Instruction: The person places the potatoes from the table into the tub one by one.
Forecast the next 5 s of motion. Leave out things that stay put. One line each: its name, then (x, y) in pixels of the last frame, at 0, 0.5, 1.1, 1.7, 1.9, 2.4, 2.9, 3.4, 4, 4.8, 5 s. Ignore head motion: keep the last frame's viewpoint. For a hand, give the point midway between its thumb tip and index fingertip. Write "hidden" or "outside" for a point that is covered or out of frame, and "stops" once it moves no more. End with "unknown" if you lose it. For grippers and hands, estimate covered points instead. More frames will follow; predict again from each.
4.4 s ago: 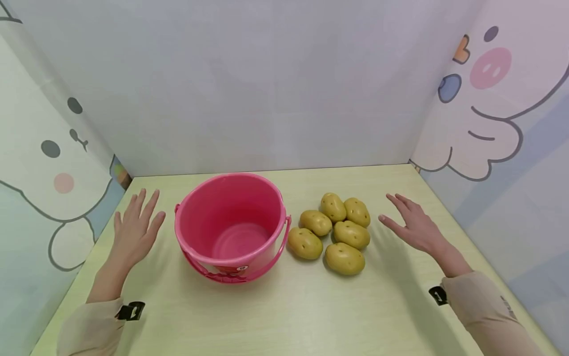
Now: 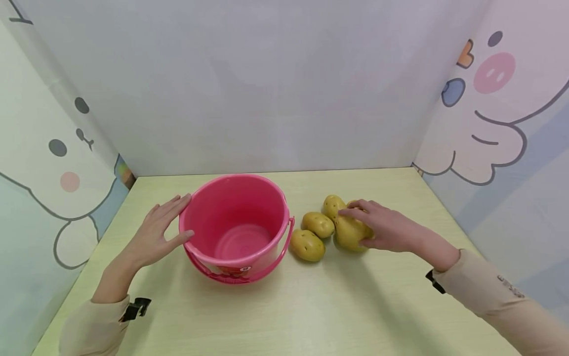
yellow potato: (353, 229) (352, 210) (344, 192) (328, 177) (321, 172) (296, 168) (264, 172) (242, 175) (233, 188) (231, 204) (237, 217)
right hand: (352, 232) (352, 214) (343, 196) (326, 181) (319, 176) (291, 173) (258, 177) (236, 181) (223, 195) (220, 212) (221, 212)

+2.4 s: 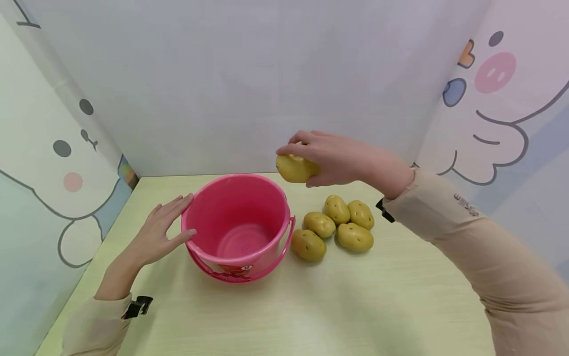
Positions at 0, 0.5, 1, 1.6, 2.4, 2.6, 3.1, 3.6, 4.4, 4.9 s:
yellow potato: (296, 167) (264, 171) (242, 174) (233, 187) (232, 203) (238, 216) (259, 231) stops
right hand: (291, 172) (258, 177) (237, 180) (223, 194) (221, 211) (222, 212) (224, 205) (232, 189) (263, 185) (296, 185)

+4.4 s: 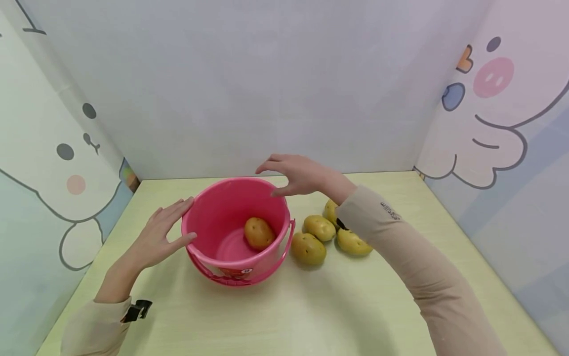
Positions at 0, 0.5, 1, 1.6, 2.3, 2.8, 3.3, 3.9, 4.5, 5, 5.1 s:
right hand: (263, 187) (296, 188) (319, 206) (339, 229) (351, 246) stops

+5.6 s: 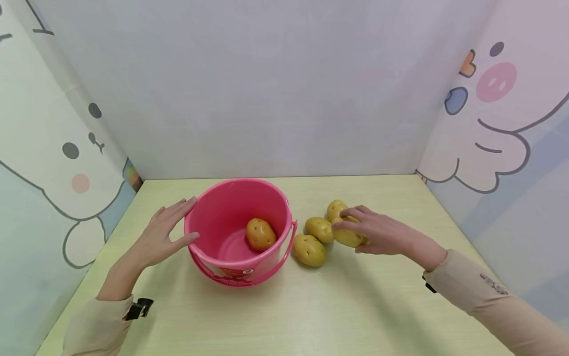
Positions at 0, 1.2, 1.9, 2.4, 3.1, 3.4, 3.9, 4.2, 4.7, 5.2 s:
yellow potato: (349, 231) (336, 216) (323, 199) (305, 190) (272, 183) (259, 183) (243, 187) (237, 192) (234, 197) (235, 205)
right hand: (347, 243) (334, 228) (321, 210) (303, 203) (266, 199) (252, 197) (237, 198) (230, 202) (220, 206) (221, 213)

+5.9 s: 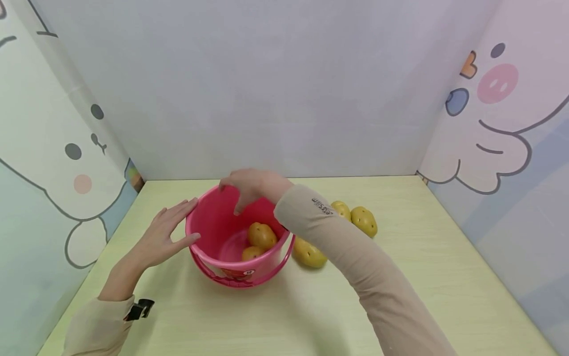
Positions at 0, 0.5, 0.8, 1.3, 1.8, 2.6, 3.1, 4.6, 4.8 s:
right hand: (225, 205) (248, 191) (265, 186) (289, 188) (305, 202) (314, 233) (308, 251) (304, 263) (303, 263)

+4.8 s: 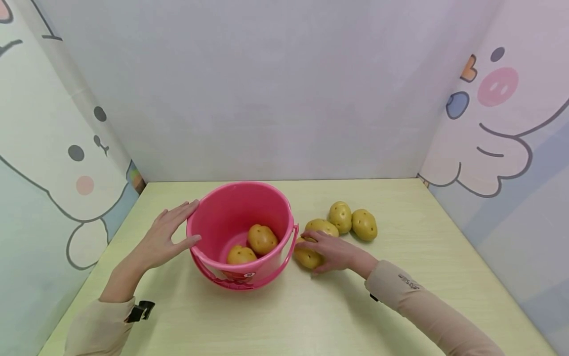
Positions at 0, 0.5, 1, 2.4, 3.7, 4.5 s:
yellow potato: (310, 254) (311, 254) (314, 255) (331, 240) (336, 210) (315, 193)
right hand: (304, 265) (304, 265) (309, 266) (327, 251) (332, 222) (310, 207)

